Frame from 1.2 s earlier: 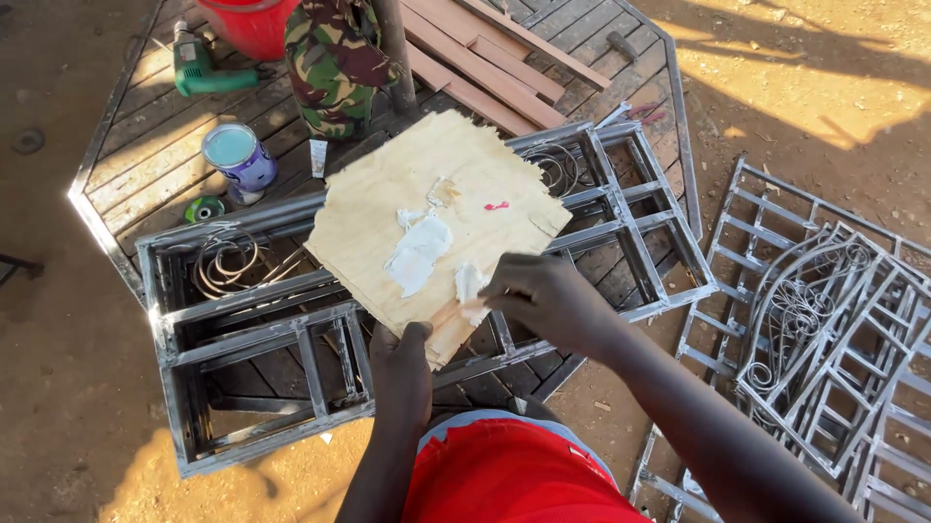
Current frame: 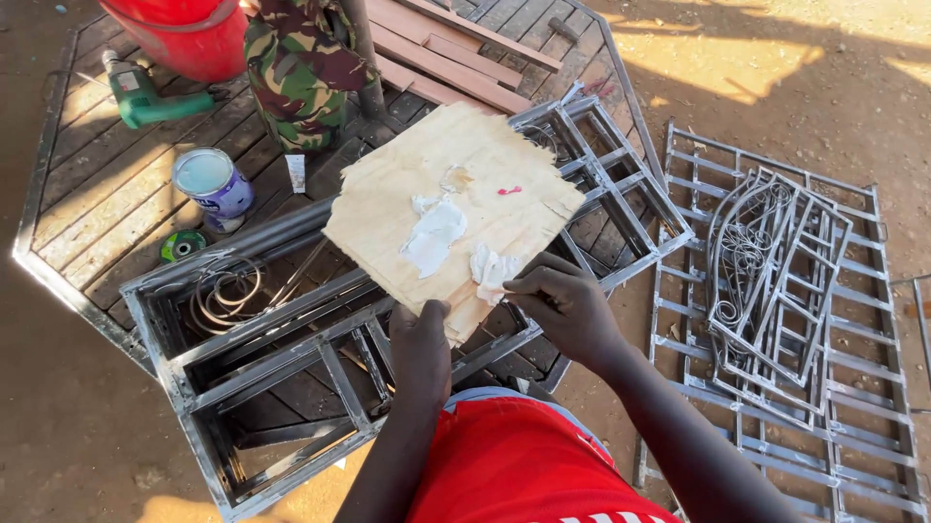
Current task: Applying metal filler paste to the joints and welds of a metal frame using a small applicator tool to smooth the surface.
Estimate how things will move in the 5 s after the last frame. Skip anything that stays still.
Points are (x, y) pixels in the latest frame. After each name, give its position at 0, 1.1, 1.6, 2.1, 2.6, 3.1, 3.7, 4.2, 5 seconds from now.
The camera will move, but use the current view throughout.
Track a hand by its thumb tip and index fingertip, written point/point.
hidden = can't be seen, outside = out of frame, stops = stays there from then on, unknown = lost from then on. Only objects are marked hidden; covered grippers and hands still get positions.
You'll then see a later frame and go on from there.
jagged plywood mixing board: (452, 211) (486, 207) (471, 216) (471, 211) (468, 231) (479, 210) (487, 200) (479, 217) (469, 190)
small flat wooden applicator: (498, 289) (522, 276) (541, 268) (536, 271) (513, 313) (536, 266) (529, 292) (537, 296) (594, 195)
left hand: (443, 301)/(425, 288) (467, 315)/(451, 307) (454, 313)/(431, 298) (462, 299)/(444, 286) (453, 312)/(433, 308) (461, 317)/(445, 305) (468, 302)/(451, 289) (464, 297)/(451, 289) (460, 318)/(448, 289)
right hand: (507, 289)/(507, 286) (531, 279)/(541, 287) (551, 280)/(558, 282) (549, 279)/(556, 281) (531, 320)/(540, 337) (554, 270)/(557, 265) (542, 293)/(542, 305) (554, 302)/(561, 301) (600, 206)/(611, 209)

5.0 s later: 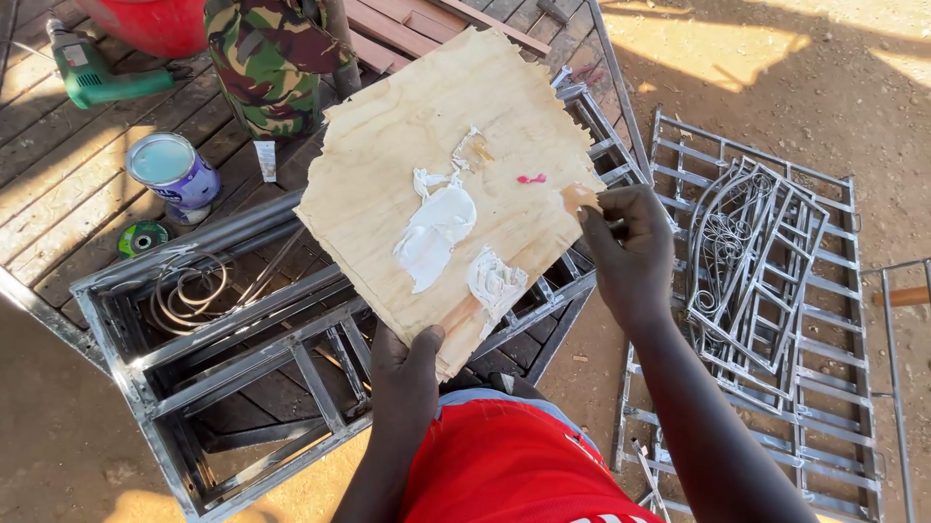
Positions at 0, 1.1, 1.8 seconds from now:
jagged plywood mixing board: (448, 192) (444, 163) (434, 172)
small flat wooden applicator: (580, 199) (558, 167) (533, 245)
left hand: (437, 330)/(426, 295) (436, 320)/(427, 285) (423, 306)/(411, 271)
right hand: (586, 211)/(598, 215) (566, 181)/(577, 187) (537, 250)/(545, 252)

